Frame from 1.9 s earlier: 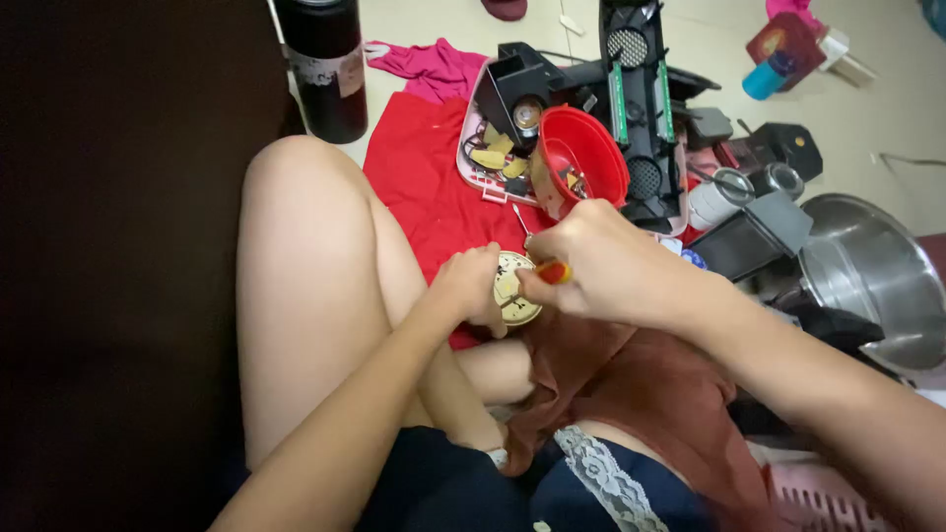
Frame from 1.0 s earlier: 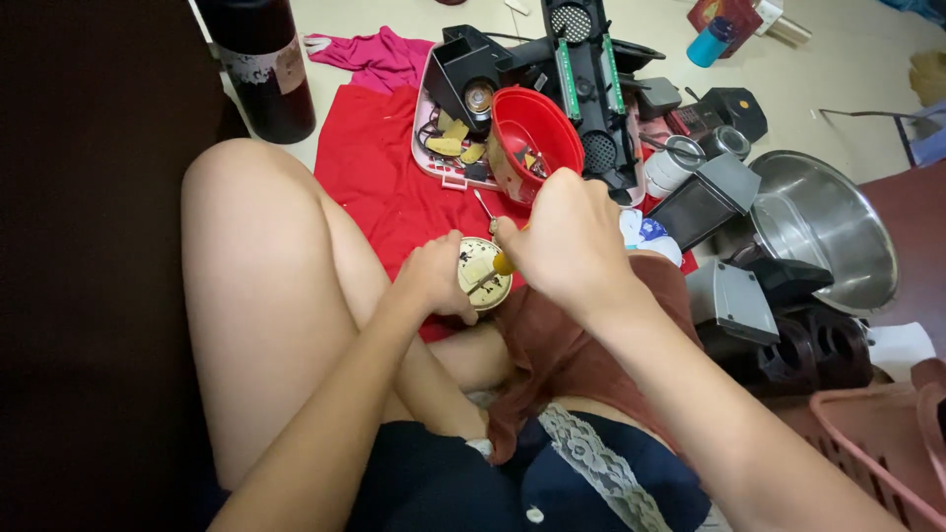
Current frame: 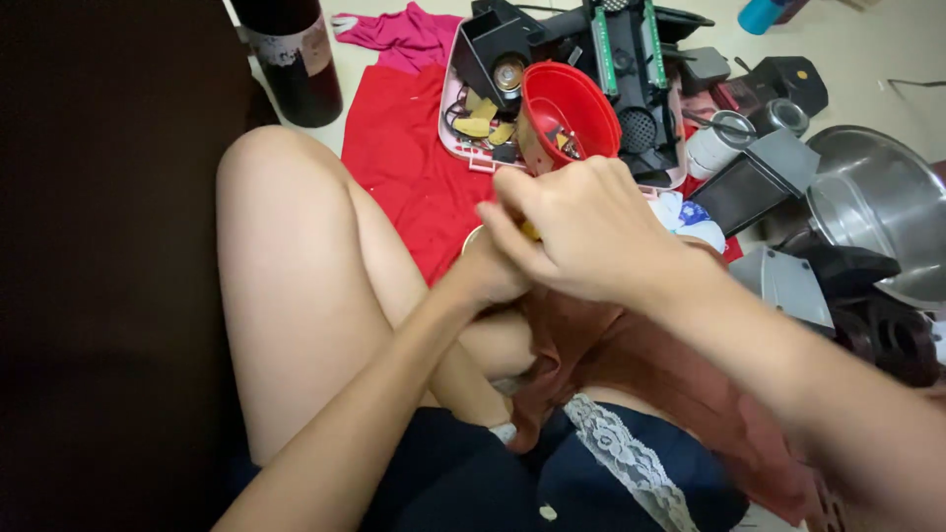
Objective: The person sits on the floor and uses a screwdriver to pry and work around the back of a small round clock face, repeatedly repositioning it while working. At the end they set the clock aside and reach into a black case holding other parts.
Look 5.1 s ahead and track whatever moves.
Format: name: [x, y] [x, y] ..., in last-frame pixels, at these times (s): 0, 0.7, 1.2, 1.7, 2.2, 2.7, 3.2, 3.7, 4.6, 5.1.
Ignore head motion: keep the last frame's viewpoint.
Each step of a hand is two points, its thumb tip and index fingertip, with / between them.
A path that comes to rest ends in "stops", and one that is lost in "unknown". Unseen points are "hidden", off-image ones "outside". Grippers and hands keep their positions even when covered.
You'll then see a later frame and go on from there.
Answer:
left hand: [580, 295]/[563, 230] [559, 220]/[543, 234] [571, 236]/[543, 238] [606, 239]/[580, 240] [611, 236]/[586, 239] [537, 211]/[516, 219] [584, 246]/[563, 264] [604, 303]/[592, 277] [586, 221]/[563, 231] [520, 189]/[504, 206]
right hand: [492, 212]/[524, 207] [515, 189]/[552, 222] [552, 232]/[580, 235] [503, 204]/[551, 200] [487, 179]/[519, 188] [462, 260]/[494, 255] [526, 191]/[578, 232] [525, 239]/[526, 235] [537, 179]/[560, 207] [503, 297]/[535, 278]

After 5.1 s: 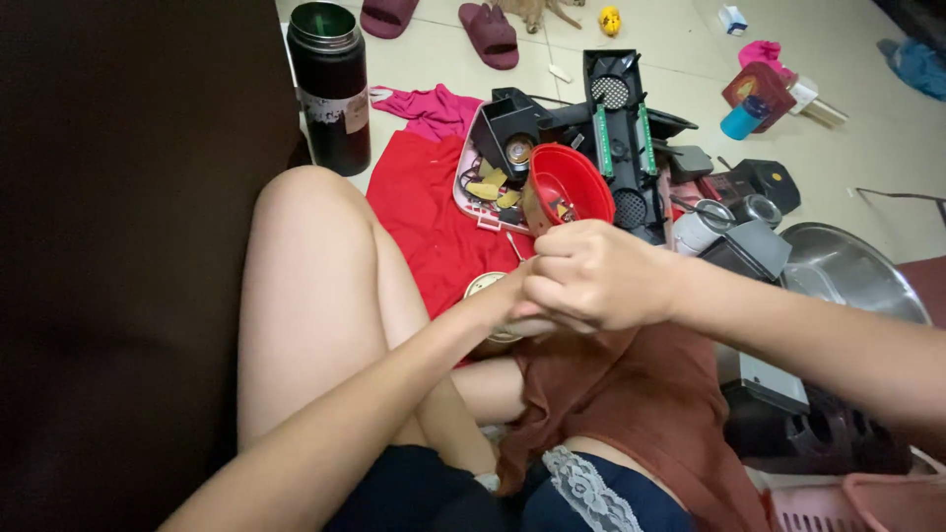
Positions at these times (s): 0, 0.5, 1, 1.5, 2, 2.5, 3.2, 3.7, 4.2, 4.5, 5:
yellow and red screwdriver: hidden [549, 274] [544, 289] [592, 283] [590, 317] [590, 322] [653, 318] [615, 296] [578, 267] [569, 262] [577, 268]
round gold clock-like device: [488, 296] [488, 296] [488, 296] [488, 296] [488, 296] [488, 296] [514, 300] [508, 298] [507, 300] stops
left hand: [535, 224]/[520, 237] [567, 270]/[544, 290] [426, 302]/[443, 272] [437, 311]/[446, 287] [496, 361]/[456, 294] [497, 365]/[457, 325] [523, 340]/[494, 266] [518, 339]/[493, 262] [519, 343]/[492, 261] [516, 344]/[486, 268] [516, 348]/[487, 273]
right hand: [523, 305]/[549, 294] [536, 256]/[578, 289] [574, 309]/[555, 273] [604, 279]/[621, 245] [629, 317]/[636, 327] [629, 321]/[633, 331] [711, 300]/[717, 318] [652, 272]/[665, 288] [589, 251]/[607, 249] [574, 232]/[614, 268] [592, 277]/[603, 261]

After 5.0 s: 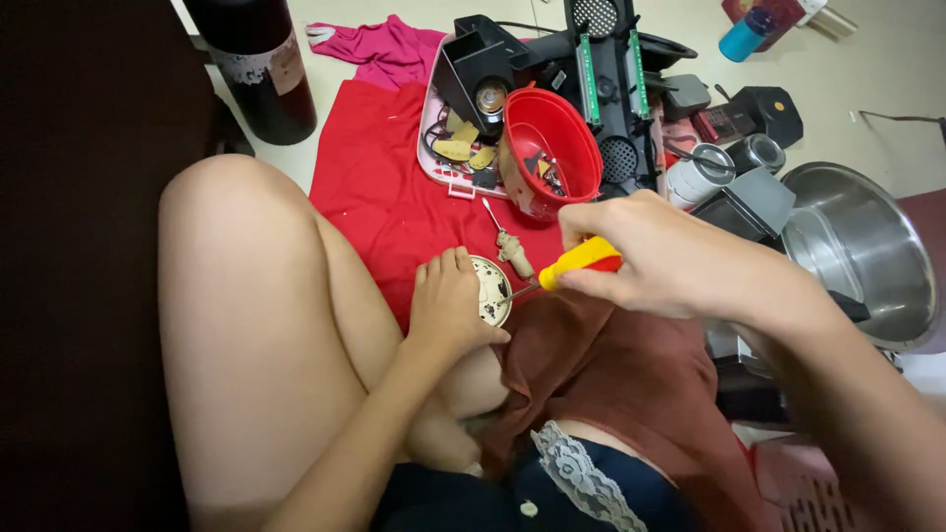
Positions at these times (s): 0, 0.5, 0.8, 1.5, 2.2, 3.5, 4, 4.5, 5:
yellow and red screwdriver: [559, 273] [584, 247] hidden hidden hidden hidden hidden [572, 252] [580, 270]
left hand: [501, 336]/[462, 257] [599, 294]/[604, 255] [587, 278]/[585, 248] [584, 277]/[572, 265] [596, 260]/[578, 276] [580, 270]/[562, 278] [584, 279]/[559, 276] [584, 252]/[571, 245] [549, 304]/[584, 256]
right hand: [576, 284]/[589, 263] [563, 214]/[590, 230] [559, 200]/[607, 230] [504, 237]/[539, 248] [530, 201]/[578, 236] [514, 200]/[553, 230] [536, 251]/[557, 246] [551, 238]/[615, 256] [570, 288]/[605, 262]

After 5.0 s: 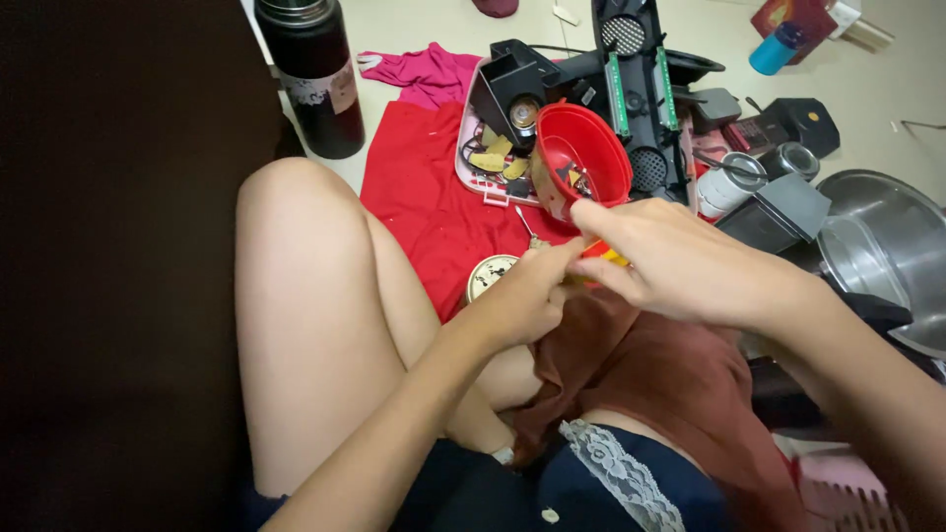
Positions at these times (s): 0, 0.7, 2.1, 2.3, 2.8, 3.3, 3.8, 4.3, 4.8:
left hand: [564, 293]/[597, 247] [583, 273]/[576, 261] [593, 275]/[592, 250] [587, 272]/[608, 240] [601, 267]/[585, 255] [596, 265]/[584, 253] [590, 270]/[585, 258] [586, 281]/[592, 249] [605, 274]/[597, 240]
right hand: [581, 270]/[613, 245] [567, 232]/[609, 231] [592, 241]/[607, 231] [600, 257]/[601, 238] [583, 245]/[599, 231] [577, 255]/[594, 243] [584, 268]/[595, 241] [598, 260]/[591, 249] [589, 238]/[618, 241]

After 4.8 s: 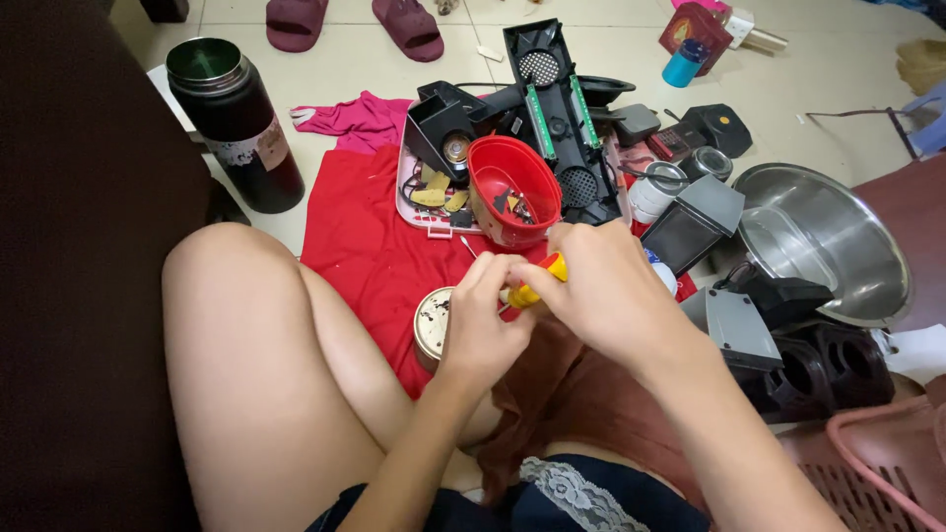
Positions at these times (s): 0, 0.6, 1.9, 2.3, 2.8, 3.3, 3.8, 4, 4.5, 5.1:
yellow and red screwdriver: [517, 296] [518, 291] [513, 293] [539, 299] [555, 294] [590, 296] [618, 309] [616, 319] [611, 325] [608, 323]
round gold clock-like device: [445, 325] [445, 325] [442, 324] [447, 328] [447, 327] [454, 328] [471, 318] stops
left hand: [544, 305]/[532, 273] [537, 305]/[532, 276] [448, 382]/[410, 295] [450, 383]/[418, 311] [461, 375]/[428, 303] [485, 339]/[471, 334] [480, 334]/[460, 325] [476, 324]/[457, 325] [456, 285]/[456, 290] [519, 276]/[506, 268]
right hand: [520, 274]/[549, 273] [530, 287]/[535, 269] [511, 290]/[525, 260] [558, 298]/[575, 244] [586, 267]/[593, 253] [655, 280]/[657, 280] [683, 305]/[682, 313] [677, 317]/[676, 325] [674, 327]/[670, 333] [669, 324]/[666, 333]

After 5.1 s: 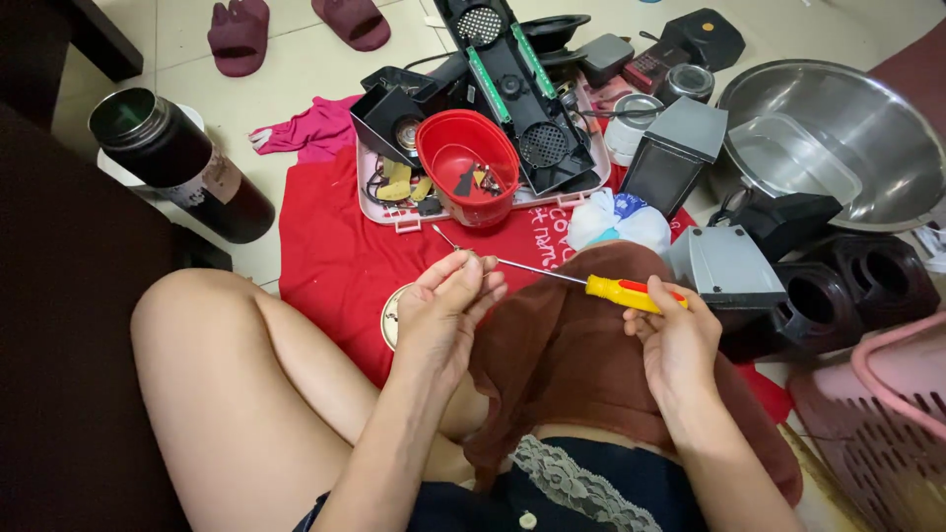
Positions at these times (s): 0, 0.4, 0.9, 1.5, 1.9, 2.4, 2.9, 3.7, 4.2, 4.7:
yellow and red screwdriver: [594, 285] [591, 289] [590, 291] [585, 298] [590, 294] [595, 290] [598, 287] [584, 260] [543, 250] [548, 248]
brown cloth: [594, 362] [594, 362] [594, 362] [594, 362] [594, 362] [594, 362] [594, 362] [546, 365] [523, 339] [533, 339]
left hand: [474, 263]/[468, 256] [463, 256]/[477, 238] [457, 266]/[469, 254] [463, 141]/[446, 151] [436, 161]/[521, 131] [554, 361]/[552, 299] [519, 376]/[503, 316] [421, 348]/[415, 338] [480, 304]/[434, 263] [472, 243]/[410, 217]
right hand: [656, 273]/[659, 282] [652, 276]/[656, 285] [650, 276]/[653, 283] [644, 281]/[644, 288] [650, 286]/[647, 282] [659, 285]/[654, 280] [661, 276]/[664, 280] [639, 243]/[654, 241] [589, 233]/[601, 230] [600, 230]/[611, 229]

